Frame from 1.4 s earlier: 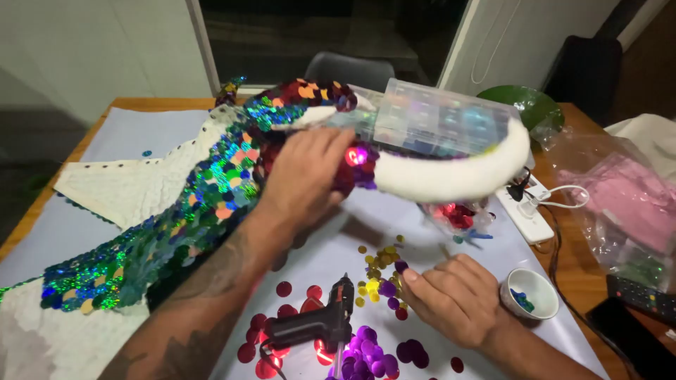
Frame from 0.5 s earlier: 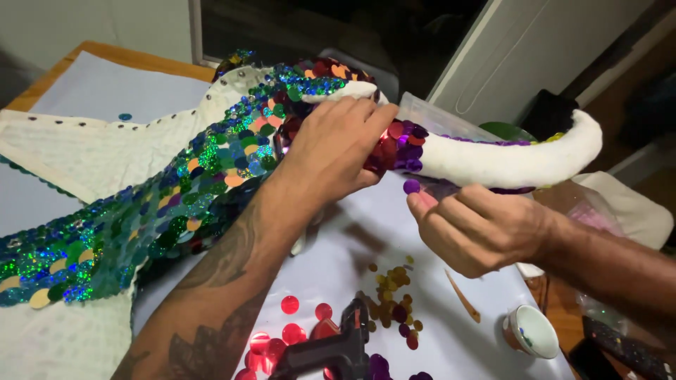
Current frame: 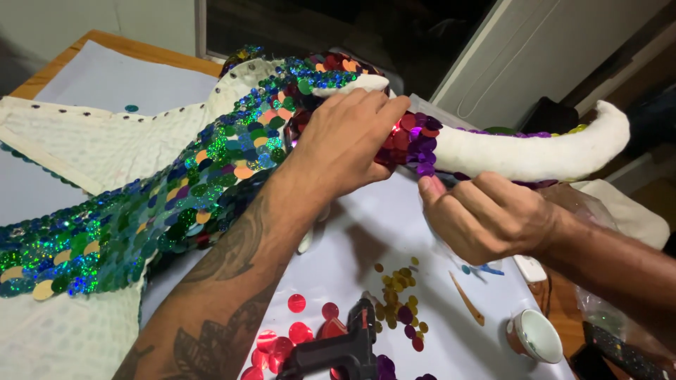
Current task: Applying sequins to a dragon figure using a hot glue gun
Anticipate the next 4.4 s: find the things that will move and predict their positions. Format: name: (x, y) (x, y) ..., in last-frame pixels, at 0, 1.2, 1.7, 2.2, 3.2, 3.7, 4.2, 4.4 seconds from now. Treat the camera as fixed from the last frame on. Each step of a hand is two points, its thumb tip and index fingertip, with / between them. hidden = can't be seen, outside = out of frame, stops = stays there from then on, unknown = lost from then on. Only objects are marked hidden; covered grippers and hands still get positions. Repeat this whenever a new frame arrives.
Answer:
sequined dragon figure: (254, 150) (253, 150) (254, 150) (253, 150) (197, 120) (191, 115) (220, 126) (233, 134)
left hand: (383, 164)/(400, 109) (384, 163)/(400, 110) (384, 164)/(400, 112) (384, 162)/(399, 114) (371, 104)/(368, 4) (370, 88)/outside (375, 128)/(385, 38) (381, 139)/(401, 64)
right hand: (427, 179)/(452, 211) (426, 184)/(424, 167) (430, 187)/(418, 186) (430, 168)/(446, 180) (379, 126)/(416, 71) (394, 72)/(416, 55) (398, 103)/(420, 106) (410, 128)/(424, 113)

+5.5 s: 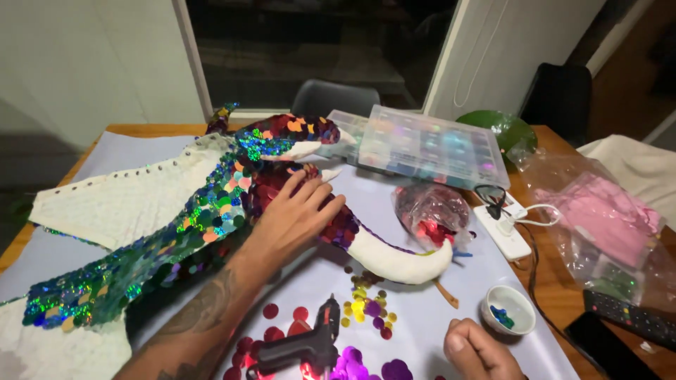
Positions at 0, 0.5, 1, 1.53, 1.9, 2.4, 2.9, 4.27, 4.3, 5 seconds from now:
black hot glue gun: (319, 338) (319, 338) (307, 326) (311, 317) (293, 331) (300, 320) (314, 322) stops
purple sequin: hidden hidden hidden hidden hidden (341, 283) (343, 280) (340, 278) (340, 278) (367, 220)
left hand: (322, 211)/(337, 201) (310, 349)/(305, 294) (293, 352)/(298, 300) (323, 344)/(314, 308) (315, 349)/(301, 306) (316, 337)/(310, 316) (326, 333)/(320, 324) (329, 339)/(319, 338) (328, 338)/(319, 338) (319, 320)/(319, 332)
right hand: (450, 332)/(457, 359) (463, 365)/(463, 358) (440, 364)/(427, 356) (354, 379)/(351, 359) (352, 372)/(361, 366) (342, 279)/(344, 285) (348, 275)/(344, 281) (349, 274)/(343, 281) (349, 272)/(343, 280) (372, 222)/(372, 220)

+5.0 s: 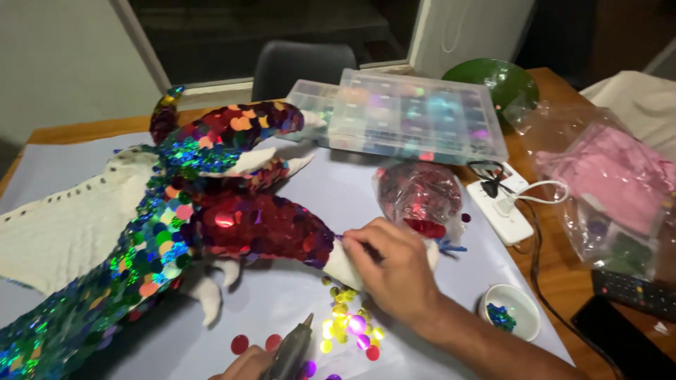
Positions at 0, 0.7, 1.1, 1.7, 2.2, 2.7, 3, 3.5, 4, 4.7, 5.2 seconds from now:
black hot glue gun: (289, 355) (290, 355) (291, 353) (286, 352) (267, 363) (266, 367) (265, 368) (265, 372) (272, 378) outside outside
purple sequin: hidden hidden hidden hidden hidden hidden hidden (328, 376) (333, 308) (328, 322) (326, 325)
left hand: (298, 352)/(298, 368) (285, 313)/(282, 321) (301, 311)/(296, 318) (299, 357)/(288, 361) (286, 374)/(284, 359) outside/(277, 356) outside/(276, 363) outside/(280, 367) outside/(282, 374) outside outside
right hand: (345, 241)/(345, 238) (344, 245)/(337, 234) (354, 248)/(334, 242) (323, 276)/(337, 246) (327, 277)/(342, 248) outside outside (323, 367)/(320, 357) (339, 325)/(331, 318) (338, 327)/(332, 327) (337, 330)/(331, 330)

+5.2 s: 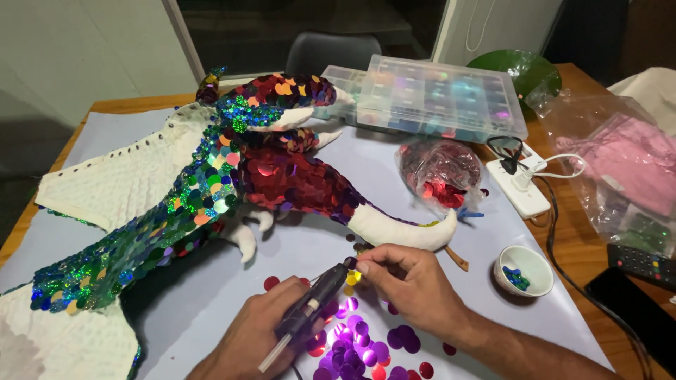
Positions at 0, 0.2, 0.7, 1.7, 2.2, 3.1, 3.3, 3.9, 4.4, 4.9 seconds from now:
black hot glue gun: (312, 303) (313, 303) (314, 302) (309, 302) (307, 299) (301, 296) (300, 298) (299, 297) (304, 300) (307, 301)
purple sequin: (351, 263) (350, 264) (355, 258) (359, 206) hidden hidden hidden hidden hidden hidden
left hand: (327, 320)/(322, 311) (329, 321)/(323, 317) (324, 319)/(318, 321) (323, 320)/(327, 306) (320, 319)/(326, 306) (311, 315)/(306, 297) (310, 316)/(308, 296) (314, 317)/(314, 298) (316, 322)/(316, 300) (318, 325)/(315, 295)
right hand: (360, 266)/(355, 269) (360, 267)/(354, 270) (364, 260)/(358, 261) (361, 210)/(363, 206) (376, 217)/(364, 208) (325, 313)/(324, 299) (328, 313)/(330, 300) (355, 265)/(348, 259) (356, 259)/(354, 255) (360, 253)/(358, 253)

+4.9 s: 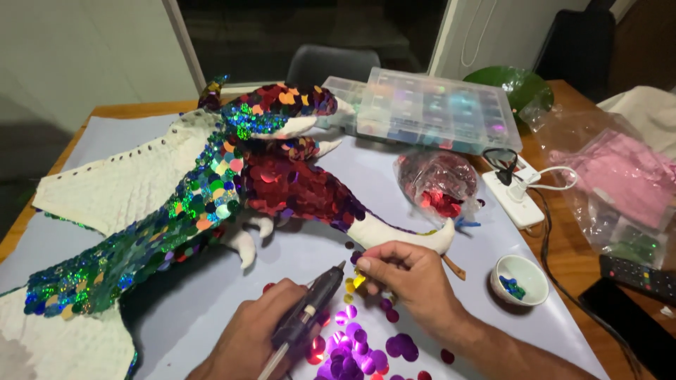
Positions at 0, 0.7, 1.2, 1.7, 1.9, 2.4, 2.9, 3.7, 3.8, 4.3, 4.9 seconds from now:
black hot glue gun: (308, 309) (313, 309) (314, 308) (316, 309) (317, 310) (317, 310) (313, 307) (304, 299) (307, 300) (307, 300) (280, 281)
purple sequin: (356, 258) (351, 269) (352, 266) (361, 219) (358, 219) hidden hidden hidden hidden hidden hidden
left hand: (320, 333)/(317, 304) (322, 336)/(320, 319) (321, 339)/(320, 330) (321, 340)/(313, 327) (329, 337)/(308, 330) (321, 342)/(307, 327) (325, 338)/(316, 323) (315, 316)/(309, 299) (314, 320)/(311, 299) (313, 323)/(310, 301) (321, 303)/(316, 301)
right hand: (361, 262)/(359, 262) (358, 270)/(353, 272) (361, 268)/(356, 271) (362, 228)/(366, 229) (356, 227)/(362, 228) (355, 227)/(359, 225) (358, 232)/(359, 222) (343, 318)/(337, 305) (344, 318)/(344, 313) (336, 319)/(332, 317) (338, 302)/(328, 293)

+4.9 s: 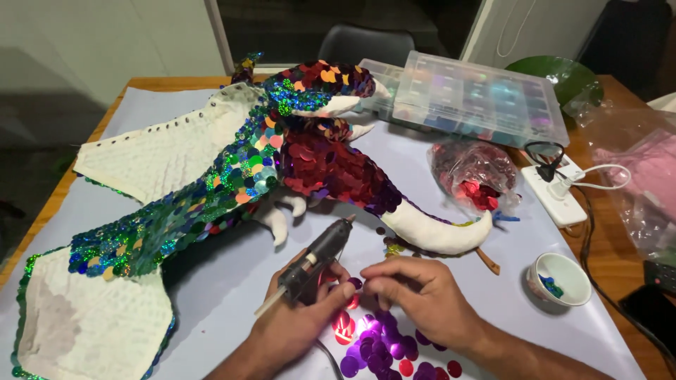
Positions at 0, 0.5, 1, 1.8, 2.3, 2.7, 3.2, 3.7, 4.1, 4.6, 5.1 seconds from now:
black hot glue gun: (314, 261) (344, 281) (351, 285) (348, 280) (350, 282) (349, 280) (348, 281) (347, 279) (345, 276) (333, 265) (336, 272)
purple sequin: (355, 284) (384, 243) (384, 247) (391, 220) (386, 211) (385, 210) (389, 206) hidden hidden hidden hidden
left hand: (355, 285)/(348, 283) (360, 299)/(346, 286) (364, 305)/(354, 296) (357, 299)/(341, 295) (360, 298)/(343, 298) (357, 298)/(340, 296) (358, 297)/(340, 295) (357, 296)/(341, 293) (357, 297)/(344, 287) (345, 284)/(335, 272) (351, 291)/(340, 278)
right hand: (372, 285)/(361, 276) (391, 247)/(386, 248) (393, 250)/(385, 252) (393, 224)/(400, 230) (385, 216)/(398, 233) (387, 219)/(389, 218) (393, 215)/(412, 199) (393, 211)/(417, 201) (398, 210)/(415, 200) (417, 223)/(415, 223) (388, 329)/(384, 312)

